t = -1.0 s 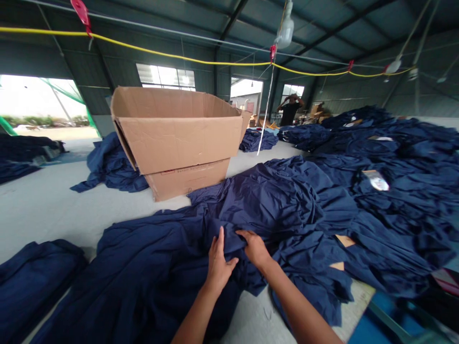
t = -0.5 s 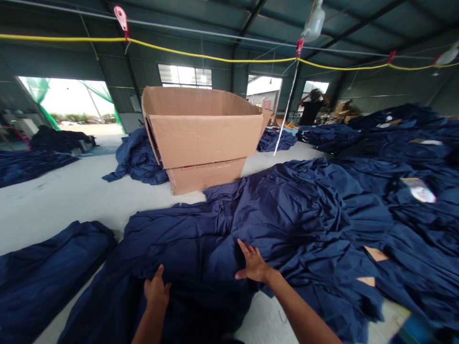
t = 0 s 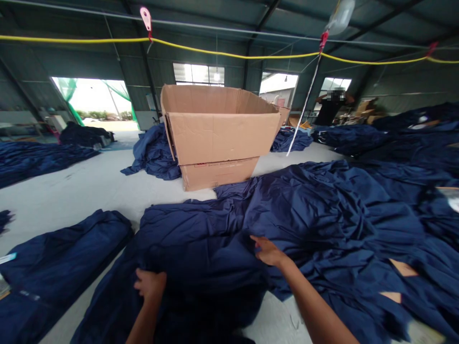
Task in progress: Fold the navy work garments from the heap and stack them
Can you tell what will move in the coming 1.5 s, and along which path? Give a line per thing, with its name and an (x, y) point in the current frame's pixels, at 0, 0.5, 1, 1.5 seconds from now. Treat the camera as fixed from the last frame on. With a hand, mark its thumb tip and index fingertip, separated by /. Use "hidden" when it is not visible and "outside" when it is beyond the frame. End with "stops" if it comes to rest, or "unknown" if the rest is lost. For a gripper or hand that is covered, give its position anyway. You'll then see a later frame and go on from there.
right hand: (259, 253)/(250, 237) (249, 244)/(243, 238) (233, 264)/(230, 246) (237, 260)/(235, 243)

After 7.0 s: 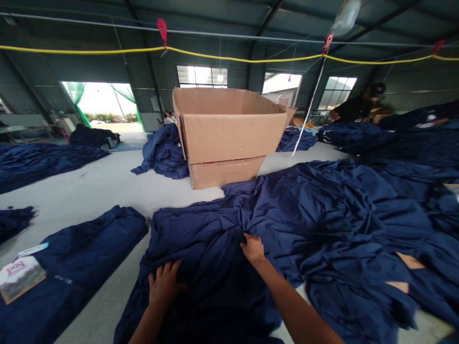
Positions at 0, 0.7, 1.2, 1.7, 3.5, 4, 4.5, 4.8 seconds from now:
navy work garment with hang tags: (201, 272) (203, 270) (208, 244) (218, 235) (210, 276) (204, 277) (202, 278) (201, 280)
left hand: (178, 285)/(179, 261) (188, 277)/(185, 264) (230, 283)/(225, 258) (241, 280)/(239, 256) (209, 334)/(214, 319) (198, 308)/(200, 303) (174, 300)/(176, 296) (169, 313)/(179, 295)
right hand: (243, 245)/(241, 236) (262, 235)/(257, 231) (238, 264)/(237, 248) (243, 262)/(243, 248) (256, 296)/(253, 301) (256, 286)/(253, 280) (262, 274)/(256, 264) (263, 278)/(256, 268)

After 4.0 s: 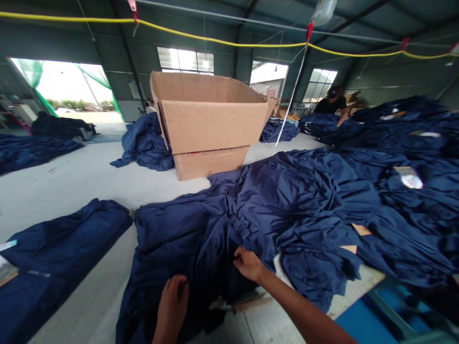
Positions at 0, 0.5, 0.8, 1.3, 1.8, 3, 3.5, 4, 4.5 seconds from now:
navy work garment with hang tags: (190, 258) (188, 259) (186, 261) (189, 260) (188, 264) (192, 256) (191, 258) (190, 253) (190, 244)
left hand: (184, 284)/(186, 281) (161, 280)/(163, 277) (156, 292)/(165, 276) (150, 302)/(162, 297) (196, 298)/(204, 288) (180, 286)/(192, 268) (189, 279)/(195, 268) (190, 283)/(195, 261) (191, 267)/(188, 255)
right hand: (237, 261)/(235, 257) (244, 251)/(239, 243) (244, 254)/(238, 246) (252, 252)/(239, 244) (238, 260)/(230, 252) (232, 269)/(221, 251) (216, 253)/(210, 254) (209, 258)/(202, 254) (211, 248)/(210, 237)

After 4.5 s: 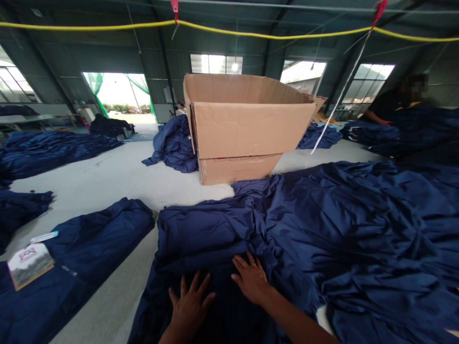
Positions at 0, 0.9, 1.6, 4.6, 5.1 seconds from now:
navy work garment with hang tags: (209, 263) (210, 232) (207, 248) hidden (233, 308)
left hand: (210, 293)/(207, 275) (192, 205)/(196, 203) (184, 216)/(186, 211) unknown
right hand: (233, 273)/(232, 257) (233, 199)/(231, 198) (241, 208)/(235, 203) unknown

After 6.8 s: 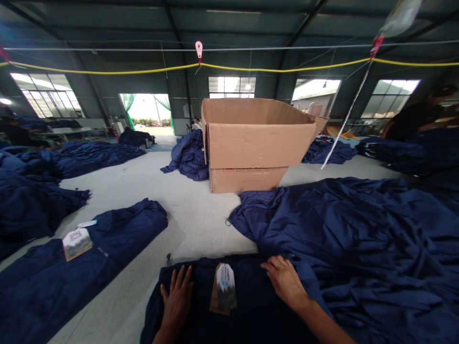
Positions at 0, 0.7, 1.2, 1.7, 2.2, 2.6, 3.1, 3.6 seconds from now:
navy work garment with hang tags: (229, 301) (220, 298) (191, 290) (45, 269) (1, 271) (27, 263) (32, 258) (157, 213)
left hand: (188, 284)/(191, 268) (170, 291)/(175, 266) (155, 289)/(157, 277) (22, 304)/(25, 297) outside (77, 263)/(75, 249) (80, 258)/(79, 246) (185, 257)/(189, 244)
right hand: (271, 270)/(260, 265) (264, 271)/(254, 252) (242, 254)/(237, 249) (159, 210)/(159, 209) (100, 218)/(93, 210) (118, 226)/(123, 218) (125, 230)/(125, 222) (213, 243)/(211, 230)

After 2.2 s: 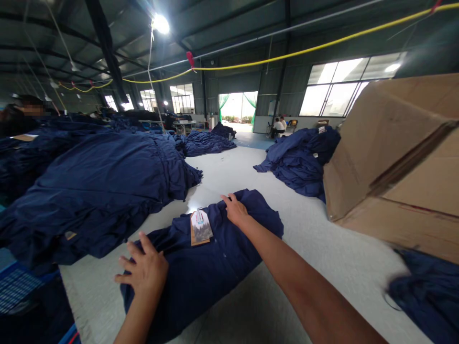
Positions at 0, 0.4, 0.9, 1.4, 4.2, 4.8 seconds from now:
navy work garment with hang tags: (201, 256) (204, 246) (209, 244) (340, 258) stops
navy work garment: (430, 296) (430, 296) (430, 296) (430, 296) outside outside
left hand: (159, 248)/(142, 234) (209, 246)/(208, 230) (213, 242)/(211, 228) (331, 327)/(331, 304) (358, 325)/(346, 294) outside/(371, 316)
right hand: (228, 209)/(222, 198) (238, 223)/(238, 214) (243, 230)/(240, 219) (389, 340)/(372, 305) outside outside

